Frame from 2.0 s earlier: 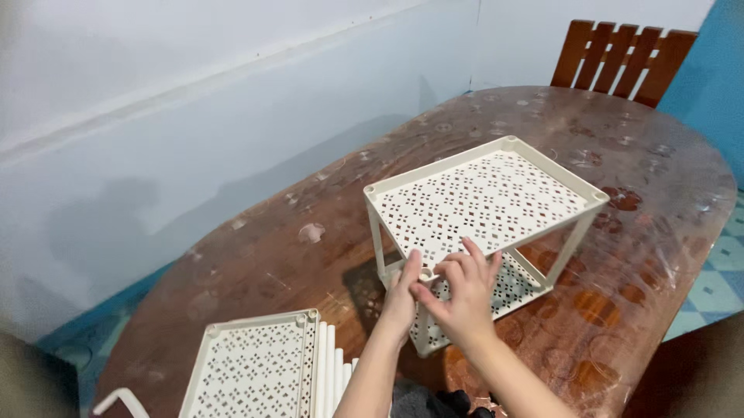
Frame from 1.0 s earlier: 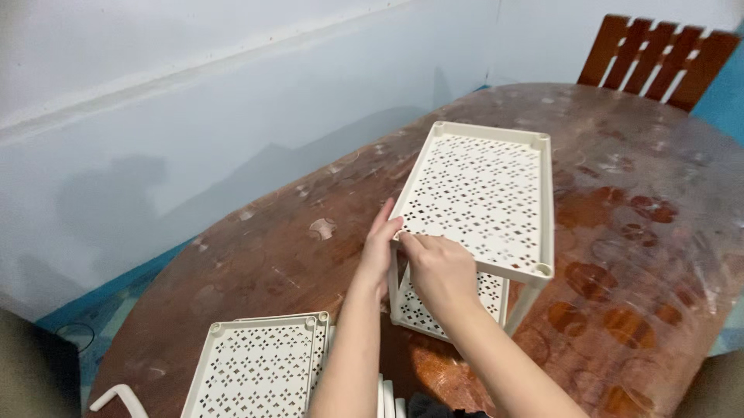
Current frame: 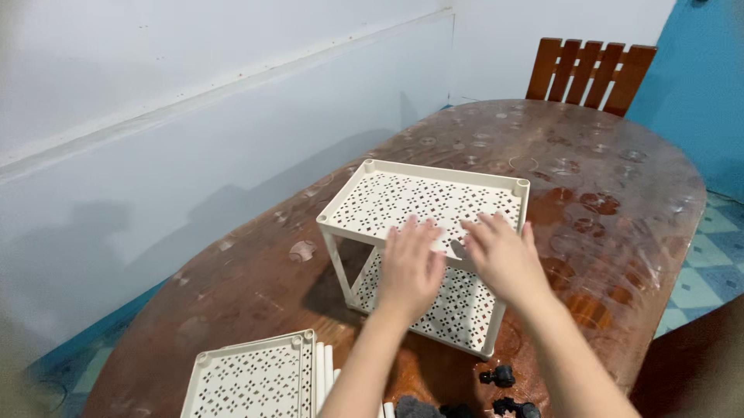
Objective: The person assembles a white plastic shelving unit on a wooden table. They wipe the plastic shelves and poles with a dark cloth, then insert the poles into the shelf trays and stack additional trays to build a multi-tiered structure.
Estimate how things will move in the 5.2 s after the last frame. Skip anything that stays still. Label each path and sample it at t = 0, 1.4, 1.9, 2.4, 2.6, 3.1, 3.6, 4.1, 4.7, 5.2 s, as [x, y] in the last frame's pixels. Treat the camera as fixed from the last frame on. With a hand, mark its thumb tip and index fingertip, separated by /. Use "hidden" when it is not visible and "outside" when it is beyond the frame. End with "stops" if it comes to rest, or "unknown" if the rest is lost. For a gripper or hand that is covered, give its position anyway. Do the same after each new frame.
white two-tier shelf unit: [428, 242] [432, 247] [436, 245] [440, 265] stops
dark gray cloth: [416, 409] [416, 409] [416, 409] [416, 409] [416, 409] outside outside outside outside outside
left hand: [440, 251]/[436, 231] [360, 275]/[355, 256] [354, 276]/[346, 261] outside outside outside outside outside outside outside
right hand: [466, 239]/[463, 222] [369, 283]/[381, 288] [374, 279]/[386, 281] [470, 310]/[463, 307] [485, 345]/[487, 335] outside outside outside/[403, 412] [360, 408]/outside outside/[342, 412]

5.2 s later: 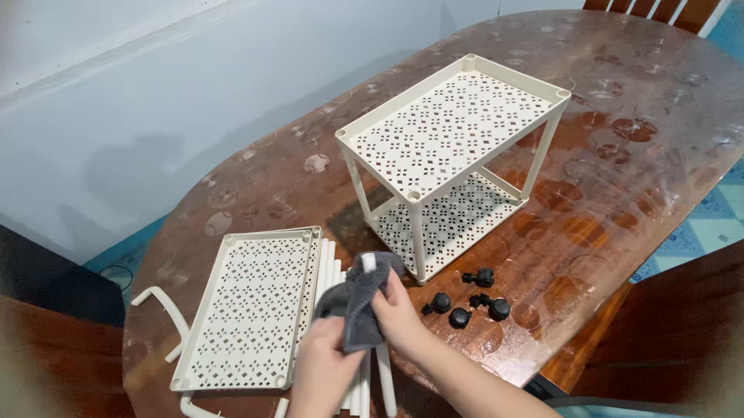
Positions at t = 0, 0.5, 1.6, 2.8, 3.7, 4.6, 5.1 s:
dark gray cloth: [360, 302] [357, 349] [385, 362] [434, 312] stops
white plastic pole: [363, 313] [361, 314] [221, 222] [485, 67] [427, 98] [425, 90] [413, 113]
left hand: [358, 334]/[348, 319] [361, 281]/[368, 270] [39, 188]/[85, 171] [431, 227]/[403, 192] [441, 205]/[431, 193] [440, 212]/[428, 196] [438, 207]/[436, 191]
right hand: [364, 285]/[358, 273] [355, 302]/[352, 275] [407, 346]/[396, 313] [453, 102]/[448, 75] [396, 104]/[403, 128] [398, 115]/[409, 121] [378, 91]/[390, 122]

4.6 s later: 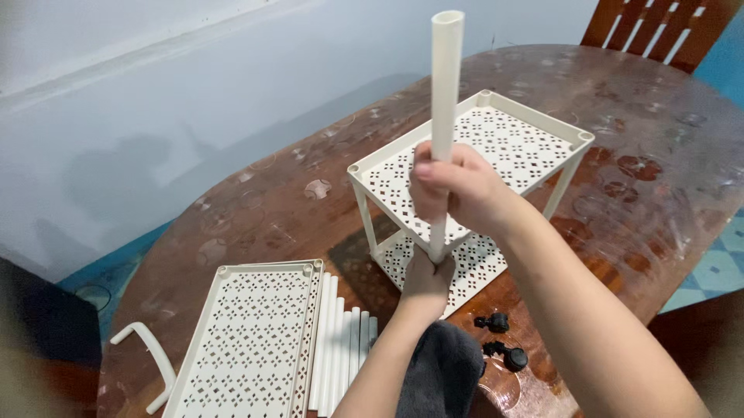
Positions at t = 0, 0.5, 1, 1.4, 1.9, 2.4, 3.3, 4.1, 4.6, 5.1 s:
white two-tier shelf unit: [467, 197] [465, 197] [461, 188] [466, 195] [470, 196] [469, 198] [478, 220] stops
dark gray cloth: [442, 372] [442, 372] [442, 372] [442, 372] [442, 372] [442, 372] [421, 401] [395, 351] [381, 370] [385, 389]
white plastic pole: [442, 137] [428, 157] [448, 147] [436, 139] [437, 158] [442, 146] [436, 142] stops
white plastic pole: hidden hidden hidden hidden hidden hidden [366, 371] [383, 335] [374, 385] [376, 384]
left hand: [449, 258]/[435, 238] [449, 254]/[446, 236] [450, 260]/[445, 251] [446, 255]/[438, 237] [451, 255]/[447, 237] [452, 258]/[445, 251] [364, 359]/[365, 354] [387, 362]/[377, 331] outside unknown
right hand: [419, 168]/[429, 173] [398, 141]/[408, 173] [417, 179]/[443, 188] [407, 160]/[421, 160] [406, 161]/[413, 186] [421, 179]/[423, 183] [450, 341]/[452, 321] [391, 317]/[398, 272] [377, 292]/[377, 307] [413, 296]/[367, 312]

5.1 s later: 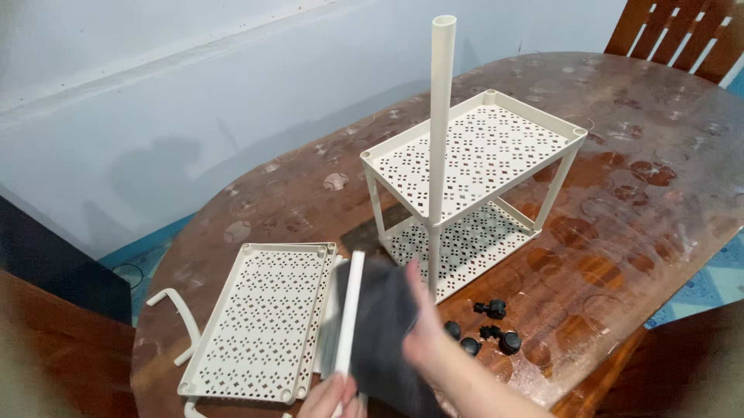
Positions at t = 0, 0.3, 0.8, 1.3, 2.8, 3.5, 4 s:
white two-tier shelf unit: [467, 192] [467, 192] [467, 192] [467, 192] [467, 192] [467, 174] [449, 180]
dark gray cloth: [384, 331] [380, 349] [373, 366] [398, 366] [434, 336] stops
white plastic pole: [379, 340] [379, 334] [347, 306] [321, 252] [415, 216] [555, 160] [522, 128]
right hand: [414, 259]/[373, 271] [375, 286]/[362, 300] [352, 316]/[340, 308] [389, 329]/[377, 316] [467, 216]/[476, 202] [650, 109]/[660, 89] [580, 63]/[573, 31]

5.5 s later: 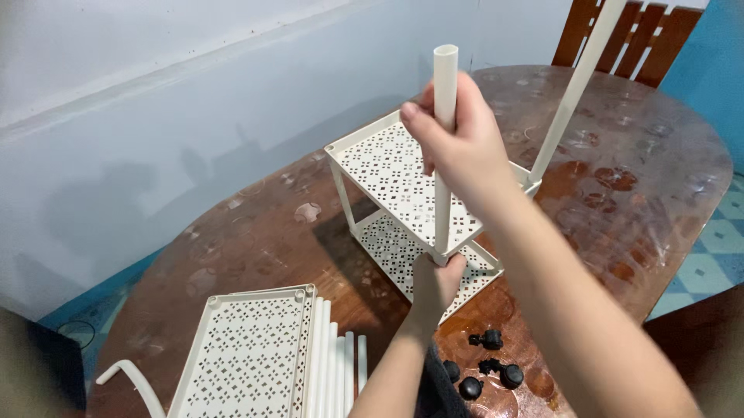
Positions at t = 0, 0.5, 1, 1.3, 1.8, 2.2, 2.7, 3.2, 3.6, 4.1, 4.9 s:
white two-tier shelf unit: [424, 209] [433, 204] [434, 204] [442, 207] [437, 208] [434, 199] [445, 201] [455, 212] stops
dark gray cloth: [439, 389] [439, 389] [439, 389] [439, 389] [439, 389] [439, 389] [439, 389] [439, 389] [422, 401] [413, 379] [433, 338]
white plastic pole: [444, 151] [467, 134] [498, 141] [502, 136] [483, 151] [509, 132] [643, 130] stops
white plastic pole: [362, 366] [362, 366] [362, 366] [362, 366] [362, 366] [362, 366] [362, 366] [364, 413] [344, 385] [400, 353] [364, 383]
left hand: [457, 260]/[455, 271] [467, 263]/[462, 273] [466, 253]/[460, 263] [464, 249]/[466, 259] [465, 259]/[462, 265] [455, 305]/[432, 271] [337, 363]/[318, 340] outside outside outside/[394, 405] outside
right hand: [407, 116]/[422, 113] [432, 139]/[437, 160] [423, 155]/[426, 169] [420, 156]/[425, 186] [424, 177]/[433, 189] [477, 176]/[475, 165] [587, 115]/[576, 108] [472, 308]/[489, 297] [449, 352]/[442, 360] [405, 387]/[405, 352] [438, 297]/[423, 307]

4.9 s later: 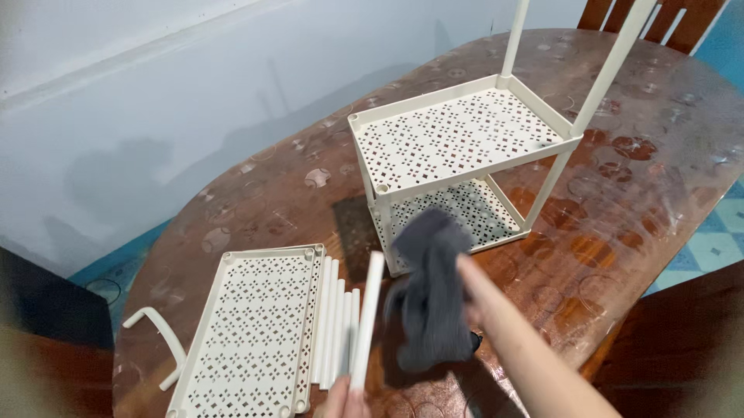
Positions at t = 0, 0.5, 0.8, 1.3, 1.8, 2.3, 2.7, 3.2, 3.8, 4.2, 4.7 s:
dark gray cloth: [430, 290] [404, 343] [399, 346] [385, 367] [390, 354] stops
white plastic pole: [365, 331] [405, 341] [402, 347] [257, 261] [304, 255] [471, 168] [381, 83] [375, 88] [370, 87] [361, 86] [366, 95]
left hand: [364, 380]/[363, 375] [357, 288]/[362, 290] [381, 264]/[395, 268] [152, 197]/[179, 202] [197, 216]/[223, 217] [335, 243]/[359, 251] [384, 209]/[370, 197] [392, 208]/[390, 202] [394, 208]/[391, 204] [392, 206]/[388, 203] [401, 206]/[391, 190]
right hand: [437, 254]/[423, 265] [401, 313]/[391, 301] [393, 330]/[382, 303] [395, 381]/[375, 350] [366, 337]/[366, 292] [452, 178]/[438, 176] [382, 82]/[375, 90] [362, 89]/[367, 92] [361, 107]/[367, 114] [354, 102]/[358, 104] [350, 135]/[363, 146]

